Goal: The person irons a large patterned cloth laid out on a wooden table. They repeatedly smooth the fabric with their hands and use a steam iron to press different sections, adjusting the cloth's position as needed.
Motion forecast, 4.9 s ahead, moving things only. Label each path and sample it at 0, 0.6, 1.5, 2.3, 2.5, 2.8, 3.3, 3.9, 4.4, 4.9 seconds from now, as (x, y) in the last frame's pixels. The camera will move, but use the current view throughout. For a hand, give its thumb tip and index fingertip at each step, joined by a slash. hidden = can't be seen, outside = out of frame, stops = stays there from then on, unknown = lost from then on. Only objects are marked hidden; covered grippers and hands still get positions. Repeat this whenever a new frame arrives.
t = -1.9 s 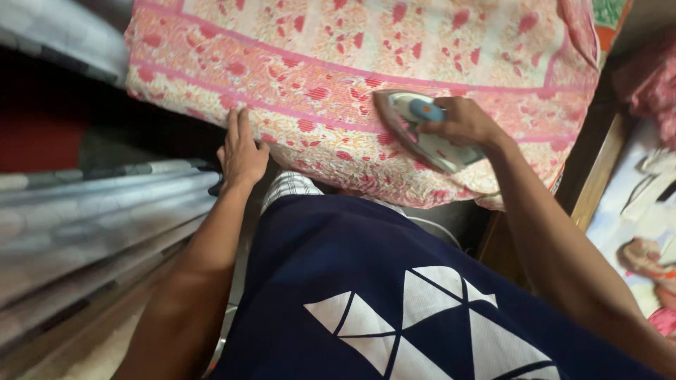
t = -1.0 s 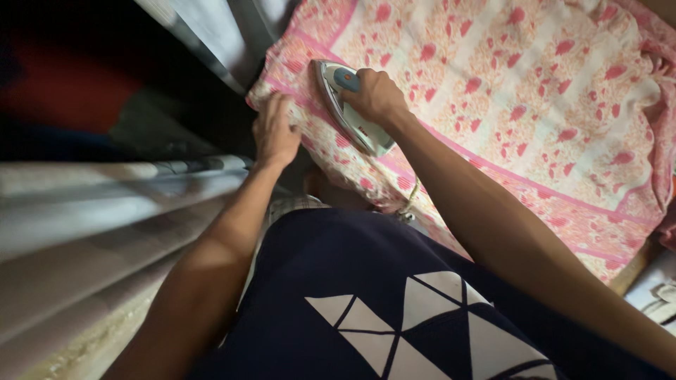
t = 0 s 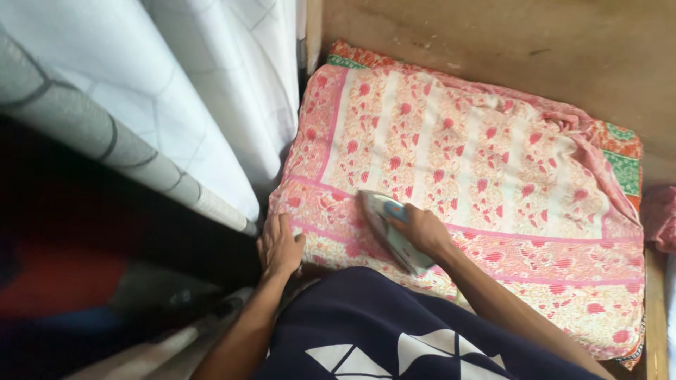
white and blue iron: (396, 231) (552, 258) (607, 248) (483, 237) (452, 224) (391, 199) (378, 204) (455, 259) (558, 288) (582, 276)
left hand: (302, 235)/(286, 214) (313, 234)/(301, 212) (348, 246)/(336, 221) (352, 248)/(331, 223) (353, 248)/(331, 225) (341, 241)/(329, 221) (290, 210)/(288, 202) (298, 219)/(273, 201) (305, 219)/(280, 197) (384, 261)/(373, 240)
right hand: (391, 219)/(406, 214) (560, 239)/(563, 255) (618, 231)/(617, 240) (474, 233)/(477, 221) (442, 218)/(446, 207) (378, 191)/(388, 182) (373, 205)/(370, 190) (460, 262)/(467, 252) (572, 279)/(575, 289) (578, 268)/(582, 271)

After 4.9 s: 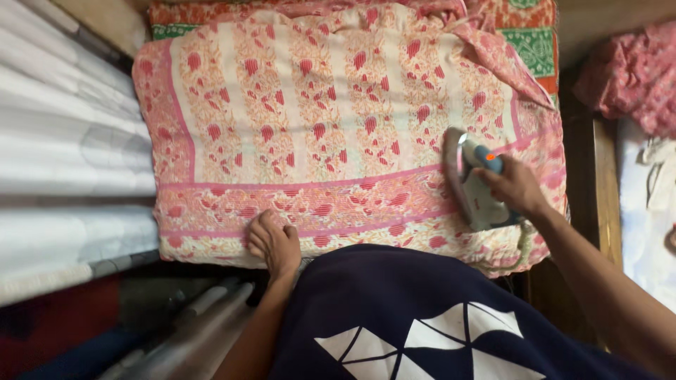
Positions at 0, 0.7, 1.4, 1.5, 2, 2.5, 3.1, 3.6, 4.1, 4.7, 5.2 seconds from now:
white and blue iron: (478, 182) (425, 187) (425, 187) (418, 182) (468, 229) (588, 129) (571, 142) (553, 140) stops
pink floral patterned cloth: (349, 137) (349, 137) (337, 142) (324, 143) (324, 143) (324, 143) (324, 143) (330, 146) (325, 151) (328, 151) (332, 158)
left hand: (288, 228)/(267, 212) (295, 255)/(281, 248) (291, 257)/(278, 248) (294, 251)/(281, 238) (292, 231)/(278, 210) (286, 238)/(271, 218) (274, 239)/(251, 225) (273, 240)/(254, 227) (212, 237)/(183, 230) (188, 201)/(180, 205) (209, 219)/(208, 220)
right hand: (478, 171)/(488, 171) (497, 113)/(534, 89) (434, 123)/(442, 116) (404, 169)/(412, 147) (478, 225)/(475, 208) (573, 155)/(605, 136) (529, 168)/(550, 154) (450, 190)/(476, 162) (483, 177)/(494, 176) (482, 180)/(481, 181) (480, 178)/(479, 178)

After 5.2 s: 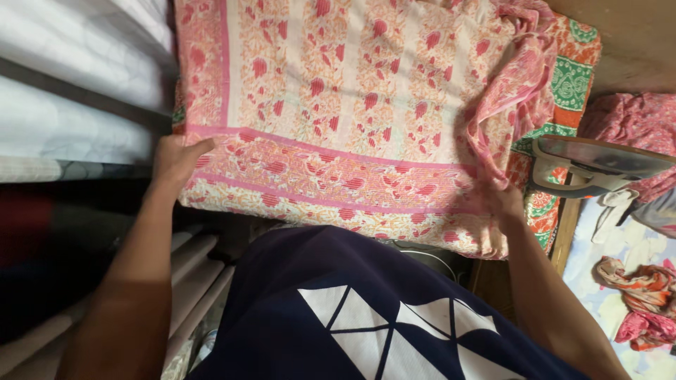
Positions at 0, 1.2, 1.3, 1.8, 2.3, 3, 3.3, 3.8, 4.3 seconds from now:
pink floral patterned cloth: (354, 121) (385, 116) (383, 115) (368, 102) (374, 94) (386, 95) (380, 94) (379, 90) (371, 94)
left hand: (212, 143)/(209, 144) outside outside (229, 38)/(189, 23) (240, 150)/(207, 129) (201, 130)/(202, 130) (196, 129)/(178, 117) (179, 133)/(159, 125) (284, 89)/(290, 74)
right hand: (486, 185)/(483, 184) (619, 66)/(607, 57) (605, 65)/(605, 59) (509, 104)/(542, 87) (485, 186)/(498, 193) (566, 207)/(569, 207) (573, 201)/(584, 206) (560, 215)/(562, 208) (471, 122)/(475, 100)

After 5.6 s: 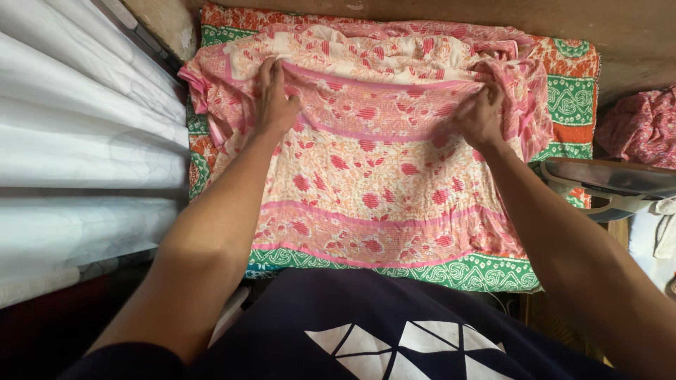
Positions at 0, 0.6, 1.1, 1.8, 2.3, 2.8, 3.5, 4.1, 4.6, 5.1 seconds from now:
pink floral patterned cloth: (370, 148) (380, 151) (389, 168) (384, 169) (370, 164) (367, 161) (365, 165) (366, 163) (380, 161) (373, 156)
left hand: (293, 98)/(276, 56) (292, 186)/(281, 161) (249, 235)/(219, 224) (236, 234)/(228, 228) (208, 228)/(201, 230) (204, 207)/(204, 214) (232, 165)/(229, 159) (230, 136)/(211, 117) (244, 231)/(219, 203) (258, 194)/(244, 161)
right hand: (458, 109)/(482, 87) (479, 207)/(490, 195) (533, 247)/(534, 250) (563, 260)/(578, 269) (463, 260)/(489, 261) (470, 262)/(492, 264) (470, 260)/(490, 264) (470, 264)/(500, 263) (349, 167)/(345, 141) (321, 180)/(310, 152)

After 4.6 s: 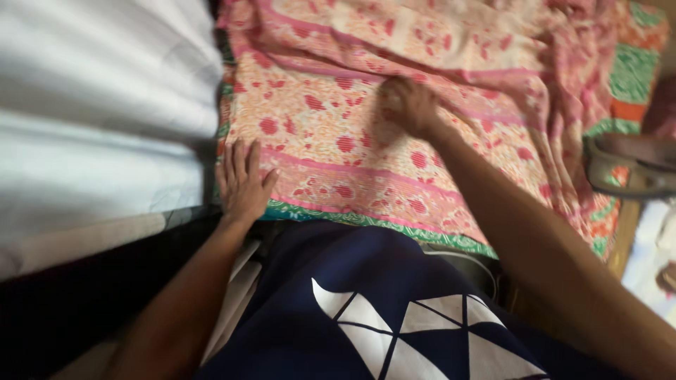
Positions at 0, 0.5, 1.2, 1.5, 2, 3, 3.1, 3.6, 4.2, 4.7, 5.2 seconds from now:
white and blue iron: (634, 165) (634, 165) (634, 165) (634, 165) outside outside (672, 154) (666, 162) (552, 162) (487, 176) (466, 179)
pink floral patterned cloth: (412, 116) (404, 110) (404, 110) (413, 110) (410, 113) (423, 99) (432, 98) (439, 103) (439, 103) (439, 103) (425, 102)
left hand: (278, 173)/(252, 139) (293, 134)/(283, 96) (326, 177)/(303, 144) (356, 155)/(355, 125) (553, 110)/(577, 89) (632, 62)/(628, 69) (644, 75)/(647, 81) (459, 176)/(464, 144) (364, 191)/(365, 167) (328, 201)/(322, 181) (316, 196)/(305, 176)
right hand: (387, 117)/(387, 88) (361, 126)/(352, 94) (501, 212)/(523, 189) (577, 215)/(599, 213) (648, 182)/(669, 173) (654, 180)/(673, 173) (647, 182)/(662, 175) (644, 184)/(665, 175) (586, 171)/(588, 156) (528, 173)/(517, 164) (611, 192)/(601, 197)

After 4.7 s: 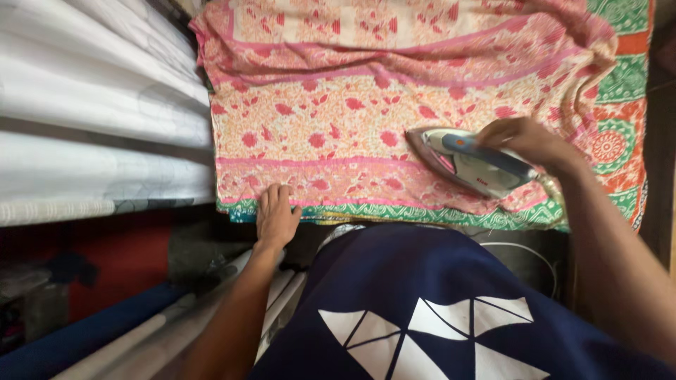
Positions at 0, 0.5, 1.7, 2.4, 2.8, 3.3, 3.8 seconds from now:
white and blue iron: (472, 160) (454, 166) (470, 168) (563, 165) (506, 169) (558, 167) (549, 162)
left hand: (299, 209)/(290, 191) (294, 205)/(280, 189) (348, 201)/(339, 187) (348, 207)/(349, 198) (330, 216)/(337, 205) (343, 203)/(344, 191) (333, 203)/(325, 190)
right hand: (494, 152)/(487, 144) (618, 156)/(608, 164) (488, 153)/(509, 143) (577, 146)/(601, 142) (524, 159)/(543, 150) (583, 147)/(600, 149) (591, 130)/(608, 135)

